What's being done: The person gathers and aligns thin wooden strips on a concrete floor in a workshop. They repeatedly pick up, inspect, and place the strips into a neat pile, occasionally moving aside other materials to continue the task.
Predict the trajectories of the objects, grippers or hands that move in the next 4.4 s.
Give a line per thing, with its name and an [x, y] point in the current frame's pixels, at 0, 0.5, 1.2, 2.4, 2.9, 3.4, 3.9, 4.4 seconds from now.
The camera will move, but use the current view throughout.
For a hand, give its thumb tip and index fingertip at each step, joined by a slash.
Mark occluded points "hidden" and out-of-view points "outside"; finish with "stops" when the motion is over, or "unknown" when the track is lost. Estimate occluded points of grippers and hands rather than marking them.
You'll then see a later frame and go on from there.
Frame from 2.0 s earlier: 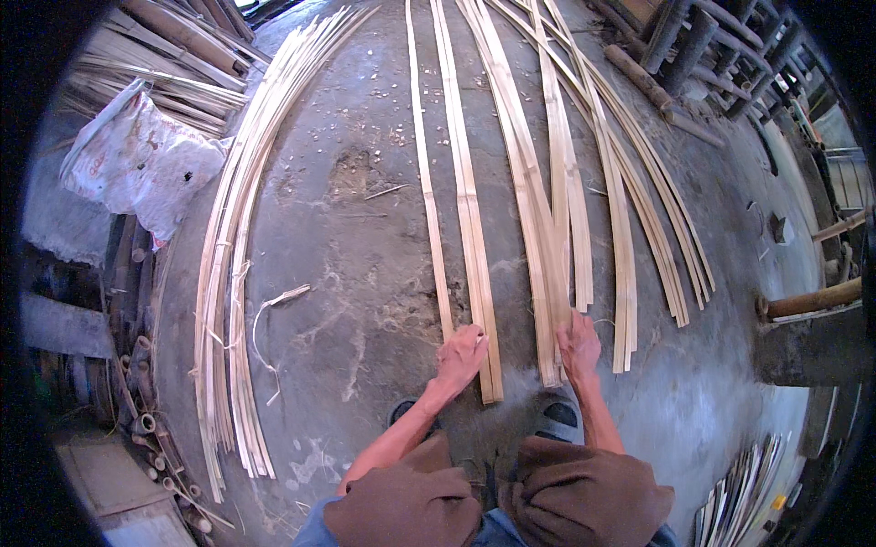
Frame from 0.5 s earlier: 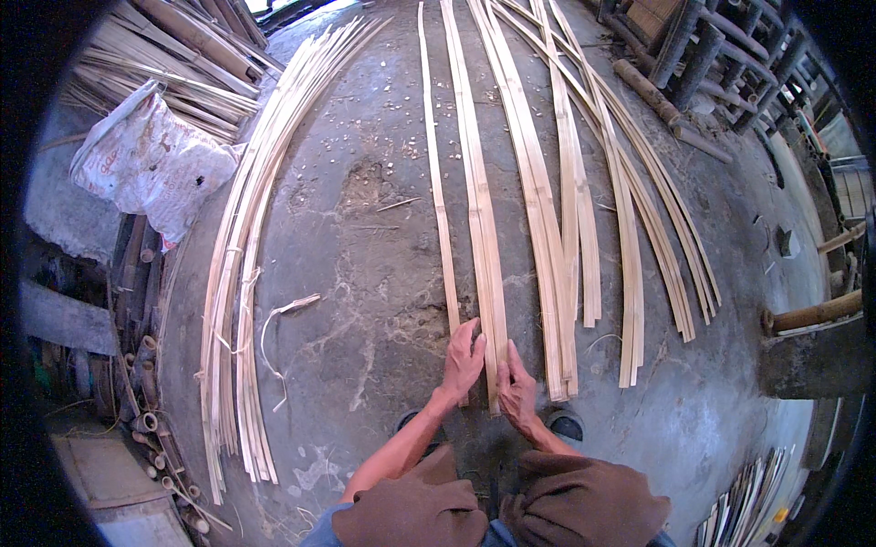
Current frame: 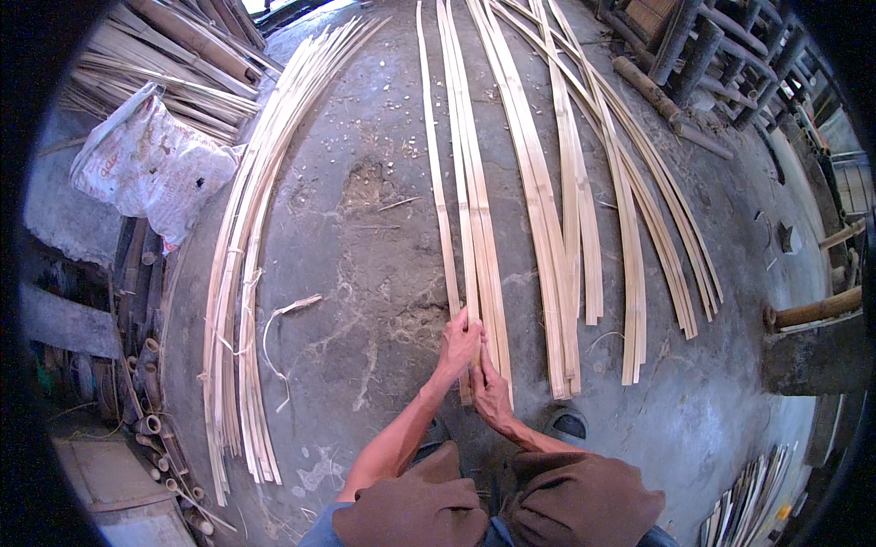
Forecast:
thin bamboo strip: [464, 208] [458, 207] [451, 211] [442, 211] stops
left hand: [476, 322]/[480, 314] [467, 324]/[460, 307] [454, 335]/[450, 308] [445, 322]/[445, 328] [447, 332]/[430, 310] [509, 350]/[498, 317] [510, 351]/[499, 318] unknown
right hand: [477, 367]/[487, 339] [476, 366]/[482, 339] [467, 372]/[473, 345] [500, 367]/[498, 354] [547, 342]/[569, 320] [566, 332]/[570, 323] [568, 332]/[572, 330] [557, 339]/[563, 322]

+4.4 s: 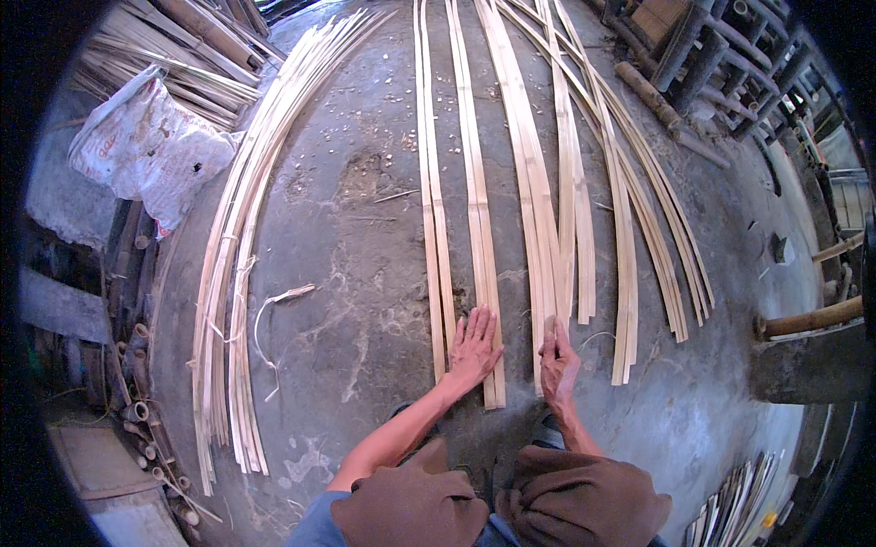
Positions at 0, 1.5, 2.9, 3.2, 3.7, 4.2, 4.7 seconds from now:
thin bamboo strip: [539, 202] [488, 205] [460, 195] [454, 195] [456, 201] stops
right hand: [548, 336]/[555, 319] [501, 358]/[509, 338] [511, 352]/[508, 356] [483, 348]/[480, 351] [480, 363]/[483, 355] [485, 358]/[490, 333] [488, 360]/[495, 336]

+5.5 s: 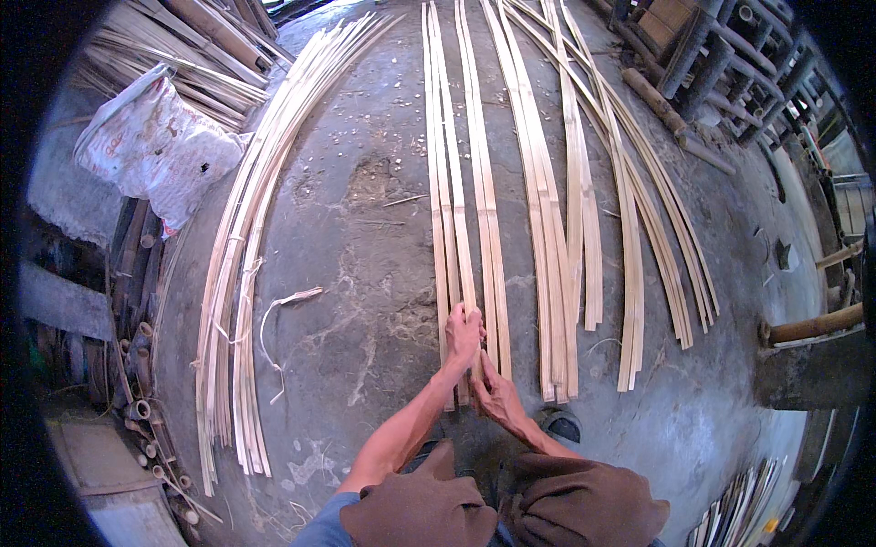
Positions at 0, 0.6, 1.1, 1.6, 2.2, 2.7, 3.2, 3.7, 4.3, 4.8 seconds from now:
thin bamboo strip: [458, 205] [418, 202] [410, 209] stops
thin bamboo strip: hidden hidden hidden hidden [544, 208] [491, 201] [467, 203] [472, 204] [462, 202] [423, 205]
left hand: [477, 309]/[477, 314] [431, 293]/[434, 296] [439, 315]/[425, 294] [510, 358]/[502, 323] [509, 361]/[502, 326] [492, 303]/[488, 294] [479, 307]/[480, 312] [480, 321]/[477, 307] [475, 310]/[467, 293] [433, 313]/[437, 311]
right hand: [475, 381]/[485, 350] [542, 353]/[560, 330] [536, 360]/[545, 337] [538, 359]/[550, 337] [544, 354]/[559, 338] [503, 350]/[516, 325] [477, 358]/[488, 332] [479, 368]/[490, 344] [479, 365]/[483, 338] [466, 388]/[463, 369]

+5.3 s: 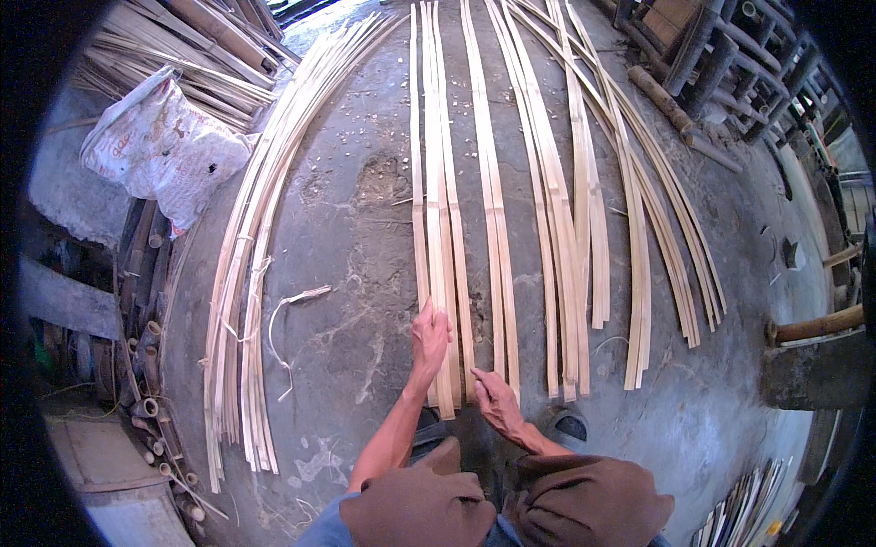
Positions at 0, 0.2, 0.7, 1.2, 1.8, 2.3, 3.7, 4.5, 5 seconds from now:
thin bamboo strip: hidden hidden hidden hidden hidden hidden [563, 215] [511, 209] [509, 211]
left hand: [441, 312]/[444, 316] [440, 314]/[438, 305] [440, 307]/[429, 290] [431, 303]/[431, 292] [439, 301]/[431, 289] [430, 318]/[418, 300] [520, 355]/[514, 320] [511, 351]/[508, 319] [510, 348]/[507, 318]
right hand: [478, 385]/[475, 369] [479, 387]/[476, 371] [487, 386]/[483, 372] [485, 389]/[482, 375] [449, 382]/[460, 347] [435, 382]/[446, 344] [569, 342]/[581, 325] [519, 364]/[528, 344] [518, 366]/[527, 343]

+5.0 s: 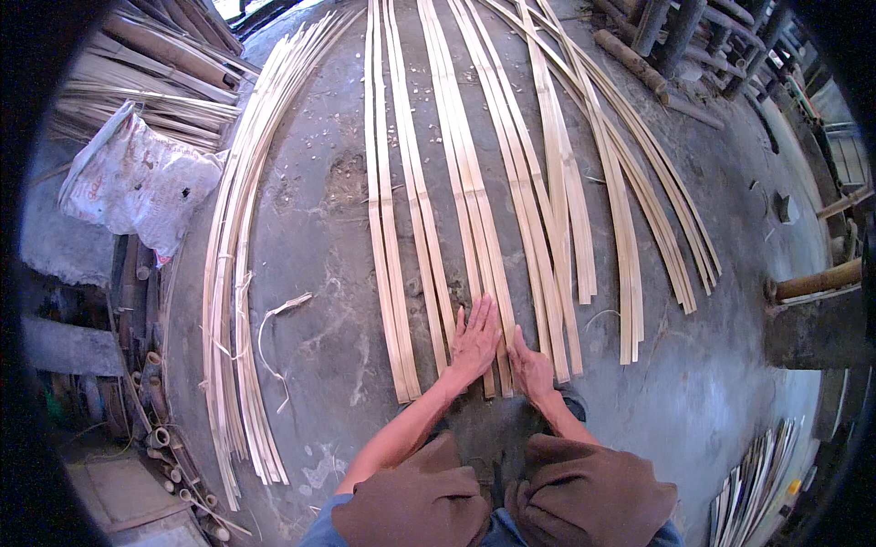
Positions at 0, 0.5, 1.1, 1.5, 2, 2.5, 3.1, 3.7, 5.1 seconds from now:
thin bamboo strip: hidden hidden [536, 187] [494, 191] [492, 188] [469, 185] [453, 191] [444, 194] [397, 193]
left hand: [499, 333]/[492, 303] [507, 336]/[504, 305] [511, 335]/[504, 303] [509, 335]/[503, 303] [509, 336]/[503, 305] [484, 287]/[478, 273] [473, 303]/[477, 289] [462, 301]/[465, 289] [418, 299]/[412, 287]
right hand: [509, 350]/[517, 325] [541, 336]/[551, 314] [564, 324]/[567, 321] [522, 331]/[527, 313] [519, 336]/[526, 314] [496, 342]/[503, 324] [481, 351]/[486, 326] [470, 359]/[478, 327] [433, 365]/[437, 328]

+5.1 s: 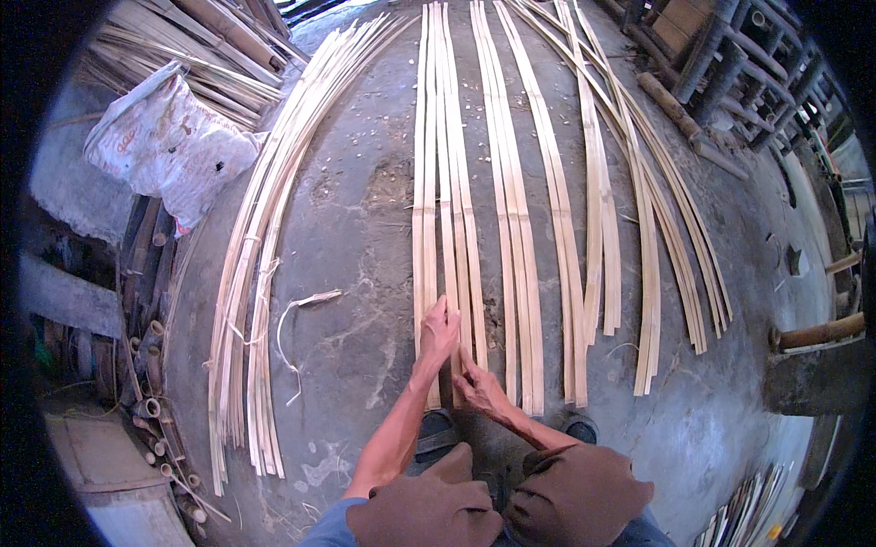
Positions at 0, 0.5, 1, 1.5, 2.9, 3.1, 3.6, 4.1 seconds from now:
thin bamboo strip: [446, 205] [434, 206] [402, 197] [407, 207] stops
thin bamboo strip: [565, 212] [565, 212] [565, 212] [565, 212] [578, 210] [554, 213] [536, 211] [512, 198]
left hand: [449, 311]/[445, 300] [448, 305]/[454, 309] [415, 297]/[417, 301] [413, 314]/[406, 309] [539, 360]/[534, 325] [538, 362]/[534, 328] [532, 357]/[532, 327] [511, 304]/[519, 306]
right hand: [456, 377]/[465, 342] [455, 380]/[460, 348] [467, 391]/[464, 370] [475, 385]/[471, 371] [578, 351]/[588, 337] [555, 351]/[564, 335] [544, 348]/[553, 330] [516, 350]/[525, 327]

